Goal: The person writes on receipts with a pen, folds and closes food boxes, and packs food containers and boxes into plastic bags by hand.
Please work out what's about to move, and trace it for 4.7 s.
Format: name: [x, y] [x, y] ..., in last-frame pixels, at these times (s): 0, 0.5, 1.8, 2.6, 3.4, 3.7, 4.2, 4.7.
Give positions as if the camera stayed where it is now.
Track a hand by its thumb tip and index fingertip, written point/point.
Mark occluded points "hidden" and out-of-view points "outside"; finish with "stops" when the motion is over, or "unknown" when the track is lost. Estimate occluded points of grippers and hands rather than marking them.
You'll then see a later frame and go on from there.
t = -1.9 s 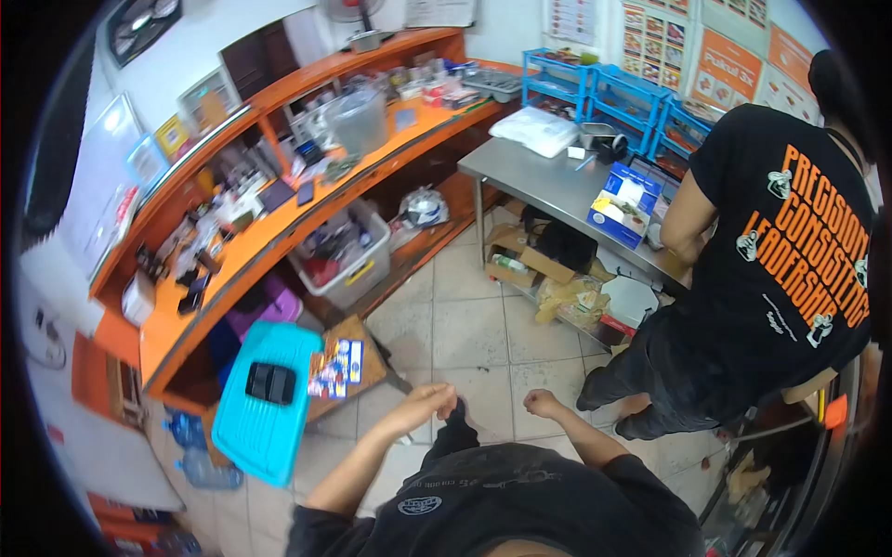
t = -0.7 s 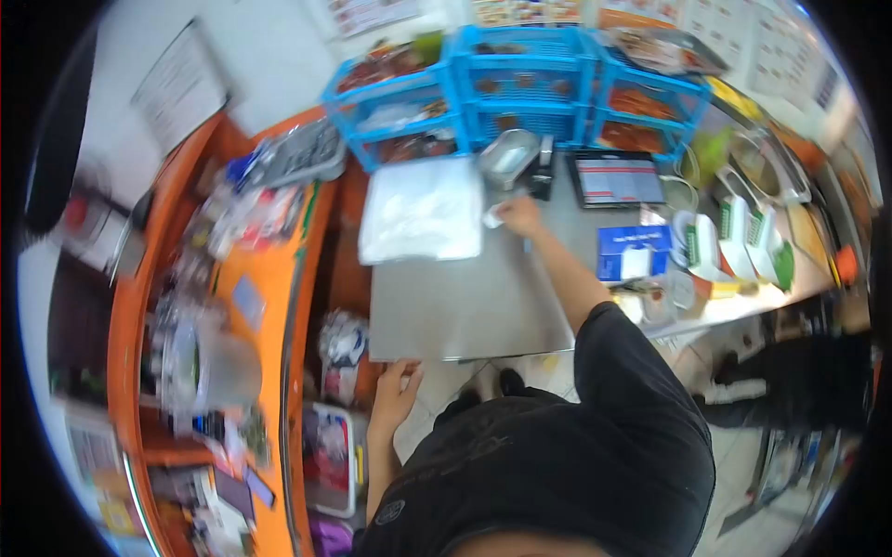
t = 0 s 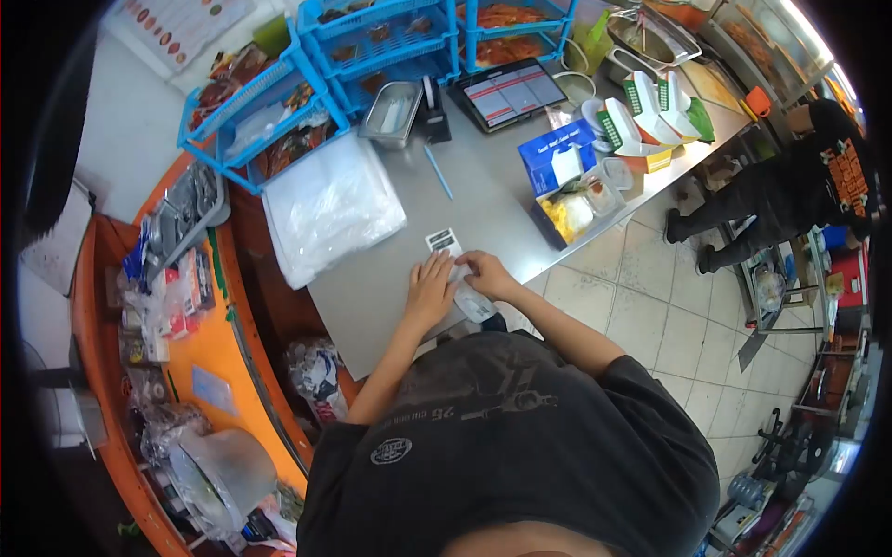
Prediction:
left hand: [456, 284]/[451, 260] [461, 270]/[442, 235] [457, 272]/[443, 241] stops
right hand: [467, 281]/[459, 263] [522, 250]/[531, 231] [554, 192]/[553, 183] [535, 166]/[534, 151] [524, 164]/[524, 157] [521, 162]/[523, 153] [539, 173]/[538, 169] [525, 186]/[533, 179]

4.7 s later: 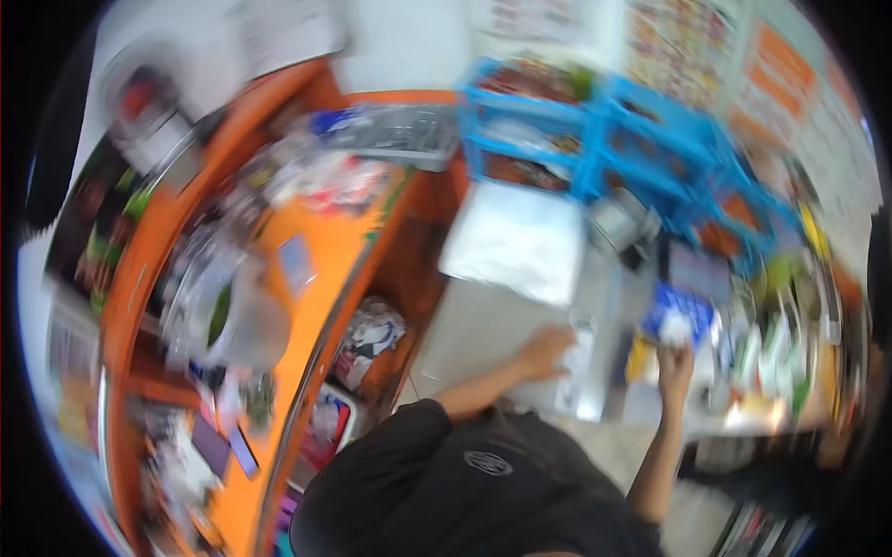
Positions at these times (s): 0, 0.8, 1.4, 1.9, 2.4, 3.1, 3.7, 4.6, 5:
long white printed receipt: [576, 362] hidden hidden hidden [289, 318] [323, 272] [340, 275] [339, 274] [347, 283]
orange and dark blue food box in clear plastic bag: [351, 187] [351, 187] [351, 187] [351, 187] [351, 187] [351, 187] [364, 174] [339, 216] [345, 221]
left hand: [565, 372]/[574, 344] [579, 423]/[592, 389] [411, 383]/[409, 368] [281, 363]/[287, 352] [294, 329]/[295, 322] [328, 294]/[326, 267] [344, 296]/[344, 270] [341, 298]/[342, 268] [343, 303]/[345, 276]
right hand: [663, 351]/[672, 350] [587, 411]/[306, 442] [313, 357]/[199, 452] [130, 315]/[114, 365] [199, 271]/[204, 266] [361, 184]/[359, 201] [356, 192]/[354, 179] [336, 226]/[335, 212] [344, 239]/[336, 223]

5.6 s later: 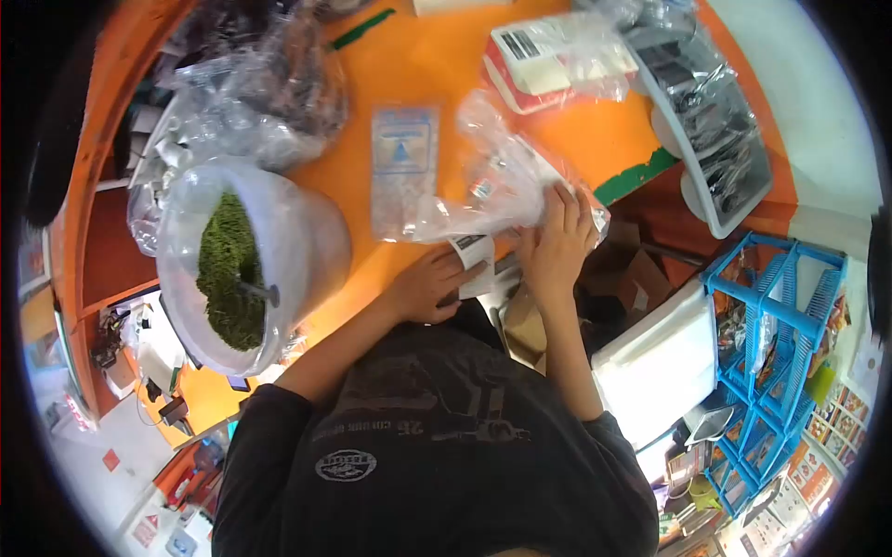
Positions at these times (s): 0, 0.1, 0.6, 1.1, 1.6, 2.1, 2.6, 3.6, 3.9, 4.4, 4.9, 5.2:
long white printed receipt: [475, 262] [472, 257] [320, 456] [217, 450] [222, 462] [233, 470] [233, 440] [234, 451] [239, 445] [237, 448] [239, 441] [242, 438]
orange and dark blue food box in clear plastic bag: [537, 192] [536, 197] [168, 432] hidden hidden hidden hidden hidden hidden hidden hidden hidden
left hand: [457, 305]/[484, 262] [457, 311]/[483, 268] [294, 481]/[347, 452] [217, 476]/[229, 439] [214, 482]/[231, 449] [225, 490]/[247, 458] [224, 467]/[248, 432] [221, 479]/[253, 444] [225, 476]/[260, 439] [224, 475]/[255, 441] [226, 469]/[258, 437] [228, 467]/[261, 431]
right hand: [534, 223]/[550, 190] [543, 217]/[554, 197] [211, 439]/[207, 320] unknown

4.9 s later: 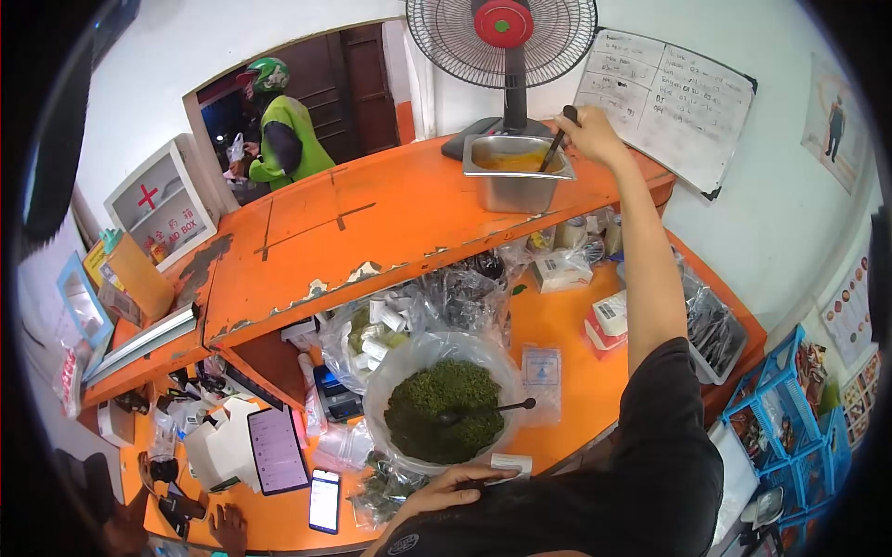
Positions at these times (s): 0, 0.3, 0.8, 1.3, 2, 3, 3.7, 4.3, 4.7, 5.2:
steel pan of orange sauce: [519, 173] [519, 173] [519, 173] [519, 173] [519, 173] [519, 173] [519, 173] [517, 171] [539, 172] [599, 160]
black-handled sauce ladle: [557, 138] [537, 146] [544, 145] [565, 144] [572, 153] [539, 139] [541, 138] [569, 155] stops
right hand: [555, 118]/[557, 132] [538, 130]/[535, 145] [545, 128]/[545, 140] [571, 124]/[569, 139] [534, 191]/[543, 175] [533, 128]/[530, 141] [540, 129]/[537, 144] [561, 158]/[563, 168] [575, 160]/[572, 161] [616, 162]/[625, 159]

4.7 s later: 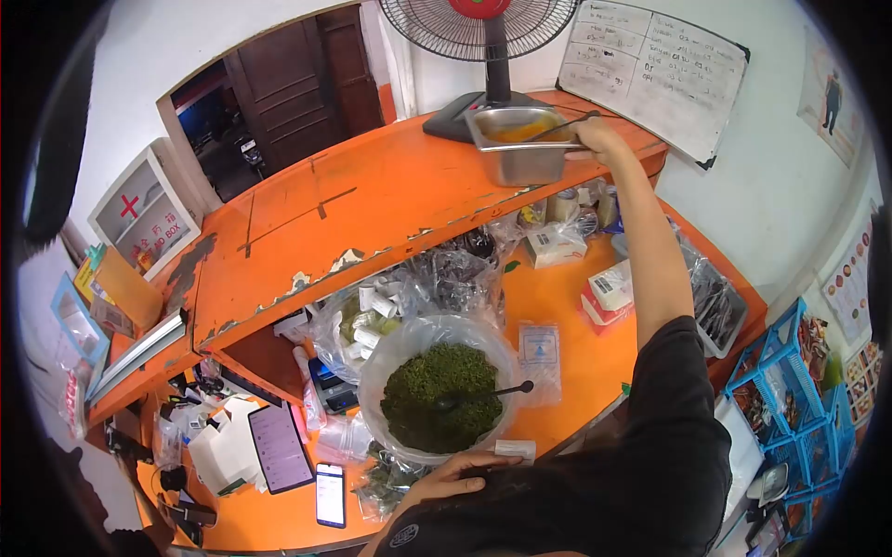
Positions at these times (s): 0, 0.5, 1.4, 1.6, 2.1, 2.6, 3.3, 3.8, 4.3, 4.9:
long white printed receipt: [514, 451] [512, 452] [548, 530] [570, 510] [701, 554] outside [689, 556] stops
light blue pen: hidden hidden [733, 530] [733, 530] [733, 530] [733, 530] outside outside outside outside
steel pan of orange sauce: [525, 145] [588, 131] [578, 120] [578, 120] [578, 120] hidden hidden hidden hidden hidden
right hand: [562, 130]/[560, 132] [606, 132]/[615, 128] [559, 481]/[558, 491] [583, 516]/[575, 530] outside [732, 545]/[740, 544] outside outside outside [696, 556]/outside

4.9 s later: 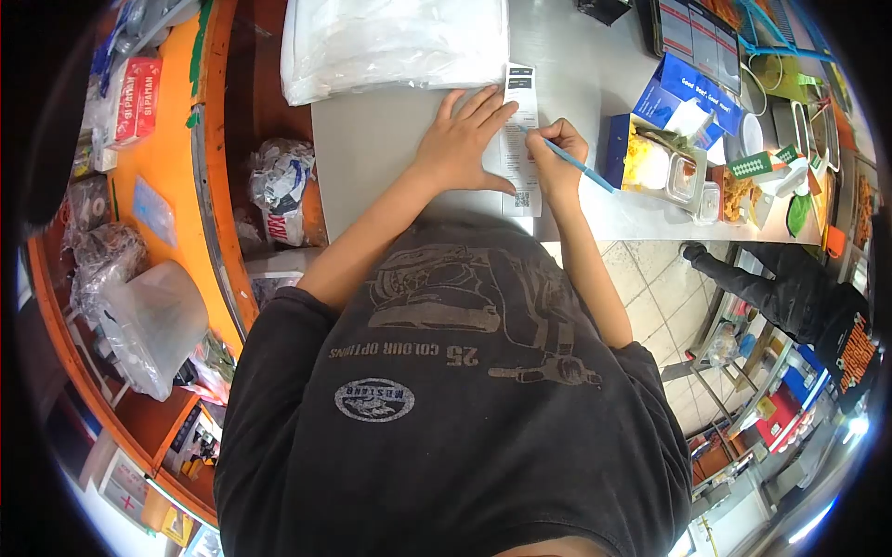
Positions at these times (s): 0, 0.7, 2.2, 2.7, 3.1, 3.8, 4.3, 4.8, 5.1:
light blue pen: [574, 162] [561, 168] [566, 168] [553, 172] [559, 180] [565, 180] [568, 180] [554, 183] [556, 179]
right hand: [529, 135]/[535, 141] [531, 134]/[538, 144] [529, 138]/[538, 149] [517, 147]/[527, 157] [526, 149]/[534, 159] stops

